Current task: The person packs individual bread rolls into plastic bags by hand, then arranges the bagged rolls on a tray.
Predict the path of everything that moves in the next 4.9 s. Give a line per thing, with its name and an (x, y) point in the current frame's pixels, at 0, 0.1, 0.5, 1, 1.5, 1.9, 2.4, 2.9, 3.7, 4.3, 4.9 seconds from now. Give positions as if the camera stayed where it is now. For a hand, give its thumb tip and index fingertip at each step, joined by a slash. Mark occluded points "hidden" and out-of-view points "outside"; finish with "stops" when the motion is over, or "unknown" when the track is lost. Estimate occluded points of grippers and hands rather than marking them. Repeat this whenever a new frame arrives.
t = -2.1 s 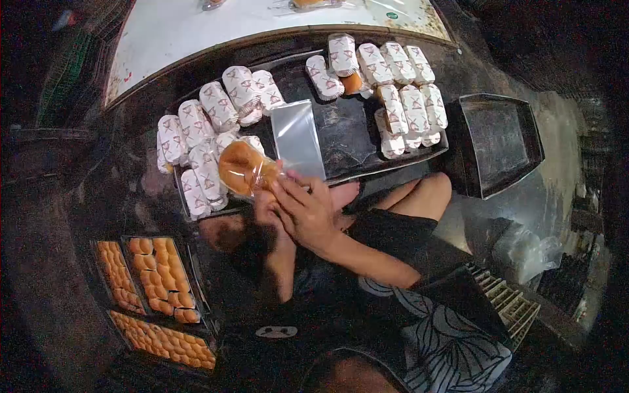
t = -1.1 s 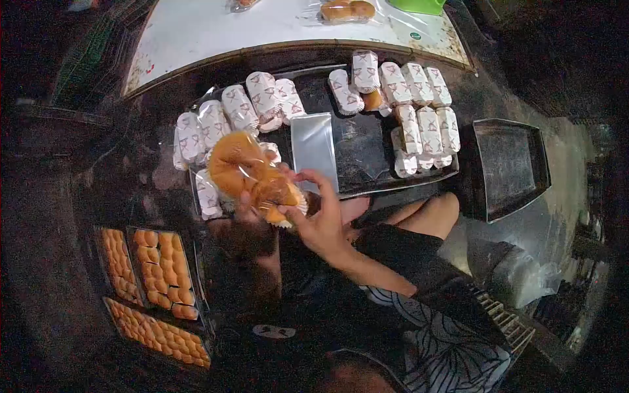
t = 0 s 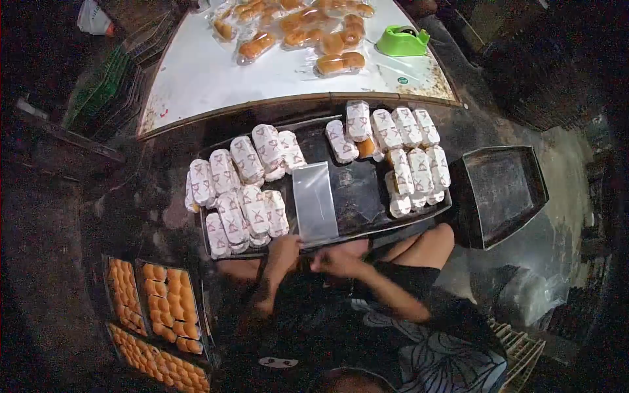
bread roll in paper liner: (341, 141) (341, 141) (341, 141) (350, 162) (313, 231) (327, 267) (317, 260) hidden hidden hidden hidden
clear plastic bag: hidden (320, 240) (306, 213) (244, 225) (265, 216) (265, 216) (279, 229) hidden hidden hidden hidden
clear plastic bag: hidden hidden hidden hidden hidden hidden hidden hidden (312, 247) (329, 237) (230, 210)
left hand: (303, 246)/(300, 246) (314, 246)/(313, 242) (295, 217)/(287, 204) (228, 229)/(233, 213) (258, 224)/(250, 196) (254, 220)/(268, 204) (290, 249)/(294, 215) (329, 246)/(319, 232) (302, 251)/(306, 241) (333, 239)/(330, 234) (210, 213)/(218, 199)
right hand: (315, 267)/(311, 257) (323, 253)/(324, 246) (321, 190)/(315, 183) (352, 183)/(360, 167) (327, 226)/(325, 209) (335, 246)/(320, 241) (302, 241)/(324, 209) (336, 153)/(341, 155) (320, 281)/(323, 274) (336, 244)/(334, 240) (356, 121)/(355, 107)

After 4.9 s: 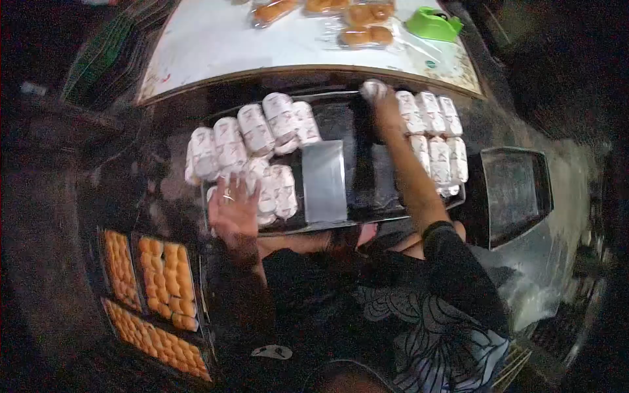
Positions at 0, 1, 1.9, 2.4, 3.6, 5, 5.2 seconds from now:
bread roll in paper liner: (374, 94) (316, 256) hidden hidden hidden hidden hidden
bread roll in paper liner: (387, 133) (387, 133) (387, 133) (387, 133) (324, 236) hidden hidden
clear plastic bag: (236, 191) (276, 211) hidden hidden hidden hidden hidden
clear plastic bag: hidden hidden hidden (340, 198) (311, 212) hidden hidden
clear plastic bag: hidden hidden hidden hidden hidden (346, 225) (306, 209)
left hand: (213, 193)/(223, 177) (289, 232)/(269, 193) (304, 229)/(307, 223) (352, 224)/(352, 221) (299, 219)/(310, 179) (335, 213)/(340, 208) (300, 204)/(306, 197)
right hand: (378, 100)/(380, 85) (304, 237)/(330, 198) (318, 190)/(321, 160) (351, 187)/(342, 184) (338, 234)/(352, 204) (362, 212)/(347, 200) (390, 166)/(416, 154)

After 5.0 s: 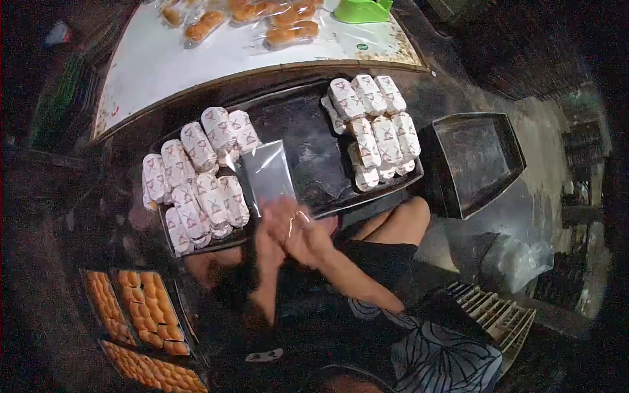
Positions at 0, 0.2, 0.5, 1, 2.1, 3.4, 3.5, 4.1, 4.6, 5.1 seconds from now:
bread roll in paper liner: (366, 142) (361, 144) (338, 185) (281, 236) (211, 211) hidden hidden hidden hidden hidden
bread roll in paper liner: (363, 172) (363, 172) (363, 172) (363, 172) (363, 172) (363, 172) (363, 172) (270, 230) (272, 251) (209, 243)
clear plastic bag: (287, 220) (246, 212) (222, 207) (240, 202) (213, 207) hidden hidden hidden hidden hidden
clear plastic bag: hidden hidden hidden hidden hidden (299, 184) (295, 189) (220, 214) (242, 217) (210, 237)
left hand: (274, 210)/(279, 205) (239, 208)/(244, 200) (209, 212)/(221, 196) (241, 229)/(219, 199) (197, 227)/(212, 193) (283, 216)/(276, 205) (275, 213)/(266, 199) (202, 210)/(203, 191) (242, 229)/(242, 202) (209, 240)/(218, 220)
right hand: (299, 204)/(285, 196) (330, 154)/(356, 137) (343, 180)/(337, 160) (280, 223)/(289, 220) (246, 223)/(244, 201) (301, 185)/(290, 178) (303, 180)/(293, 170) (288, 220)/(278, 201) (258, 232)/(283, 198) (242, 259)/(245, 226)

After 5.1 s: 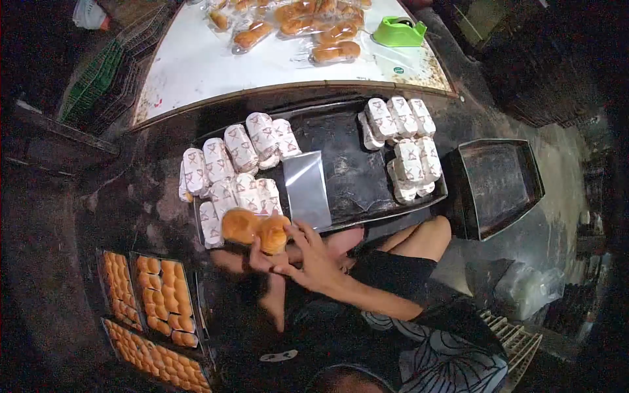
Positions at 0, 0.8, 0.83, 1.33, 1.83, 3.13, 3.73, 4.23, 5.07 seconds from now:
bread roll in paper liner: (255, 231) (296, 203) (308, 190) hidden hidden hidden hidden hidden hidden
bread roll in paper liner: (410, 161) (410, 161) (410, 161) (410, 161) (410, 161) (284, 236) hidden hidden hidden
bread roll in paper liner: (429, 159) (429, 159) (429, 159) (429, 159) (429, 159) (429, 159) (429, 159) (429, 159) (409, 142)
clear plastic bag: (252, 228) (299, 203) (307, 190) hidden hidden hidden hidden hidden hidden
clear plastic bag: hidden hidden hidden (317, 226) (286, 203) (276, 224) hidden hidden hidden
clear plastic bag: hidden hidden hidden hidden hidden hidden hidden (335, 184) (247, 208)
left hand: (248, 232)/(259, 216) (299, 231)/(307, 226) (303, 229)/(310, 224) (314, 241)/(313, 238) (287, 206)/(291, 199) (277, 230)/(305, 216) (295, 245)/(292, 235) (330, 223)/(324, 209) (231, 214)/(234, 196)
right hand: (281, 250)/(289, 221) (312, 195)/(316, 179) (315, 176)/(319, 163) (321, 241)/(322, 230) (335, 205)/(344, 186) (302, 252)/(316, 223) (288, 163)/(289, 139) (338, 185)/(331, 176) (407, 152)/(418, 137)

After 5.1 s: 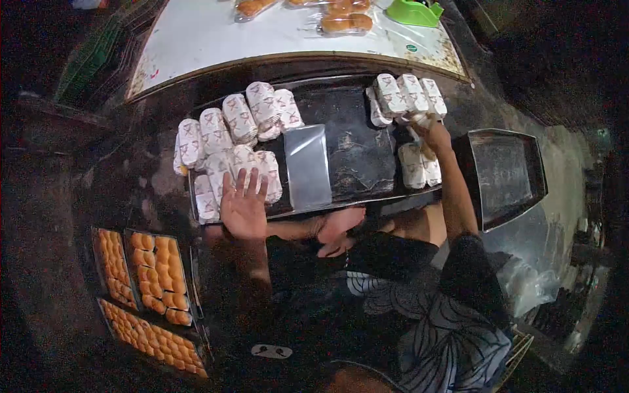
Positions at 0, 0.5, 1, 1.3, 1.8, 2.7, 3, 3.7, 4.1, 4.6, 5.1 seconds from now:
bread roll in paper liner: (421, 122) (313, 209) (294, 216) (278, 193) hidden hidden hidden hidden hidden hidden hidden
bread roll in paper liner: (412, 165) (412, 165) (412, 165) (412, 165) (412, 165) (411, 160) (342, 202) (278, 202) (321, 16) hidden hidden
clear plastic bag: (244, 183) (254, 175) (274, 196) (273, 192) hidden hidden hidden hidden hidden hidden hidden
clear plastic bag: hidden hidden hidden hidden hidden (276, 186) (257, 177) (269, 198) (307, 36) hidden hidden
clear plastic bag: hidden hidden hidden hidden hidden hidden hidden hidden hidden (322, 194) (284, 186)
left hand: (226, 189)/(230, 169) (240, 183)/(247, 163) (279, 204)/(269, 177) (288, 203)/(294, 185) (293, 212)/(291, 210) (264, 179)/(269, 170) (244, 176)/(250, 160) (257, 217)/(259, 202) (310, 218)/(304, 205) (323, 203)/(320, 200) (275, 175)/(280, 166)
right hand: (417, 132)/(429, 118) (306, 205)/(309, 177) (301, 222)/(319, 188) (300, 219)/(307, 186) (302, 197)/(304, 175) (399, 161)/(412, 158) (347, 197)/(336, 177) (298, 214)/(313, 182) (302, 73)/(311, 58) (326, 207)/(328, 204) (360, 169)/(367, 156)

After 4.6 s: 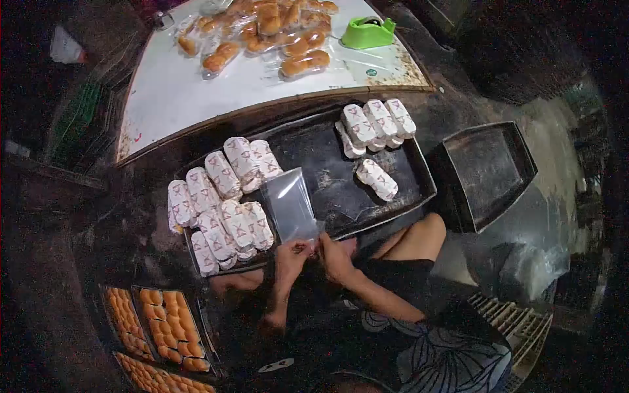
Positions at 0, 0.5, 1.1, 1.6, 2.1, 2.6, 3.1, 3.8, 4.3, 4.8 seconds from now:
bread roll in paper liner: (376, 180) (376, 180) (301, 247) (271, 249) (279, 112) hidden hidden hidden hidden hidden
bread roll in paper liner: (358, 124) (358, 124) (358, 124) (358, 124) (358, 124) (358, 124) (358, 124) (354, 122) (391, 180) (346, 218)
clear plastic bag: (307, 236) (270, 235) (262, 224) (264, 244) (275, 116) hidden hidden hidden hidden hidden
clear plastic bag: hidden hidden hidden hidden hidden (307, 244) (290, 232) (218, 225) (234, 223) (253, 230)
left hand: (309, 244)/(306, 242) (260, 226)/(264, 217) (265, 227)/(240, 211) (263, 248)/(279, 229) (299, 256)/(293, 246) (311, 245)/(309, 243) (300, 240)/(302, 231) (202, 231)/(202, 220) (215, 224)/(225, 213) (260, 233)/(233, 224)
right hand: (313, 247)/(315, 244) (339, 206)/(344, 192) (299, 235)/(300, 221) (293, 260)/(307, 228) (276, 150)/(276, 131) (319, 254)/(316, 244) (307, 228)/(292, 231) (334, 123)/(355, 106) (394, 167)/(386, 159) (283, 247)/(278, 235)

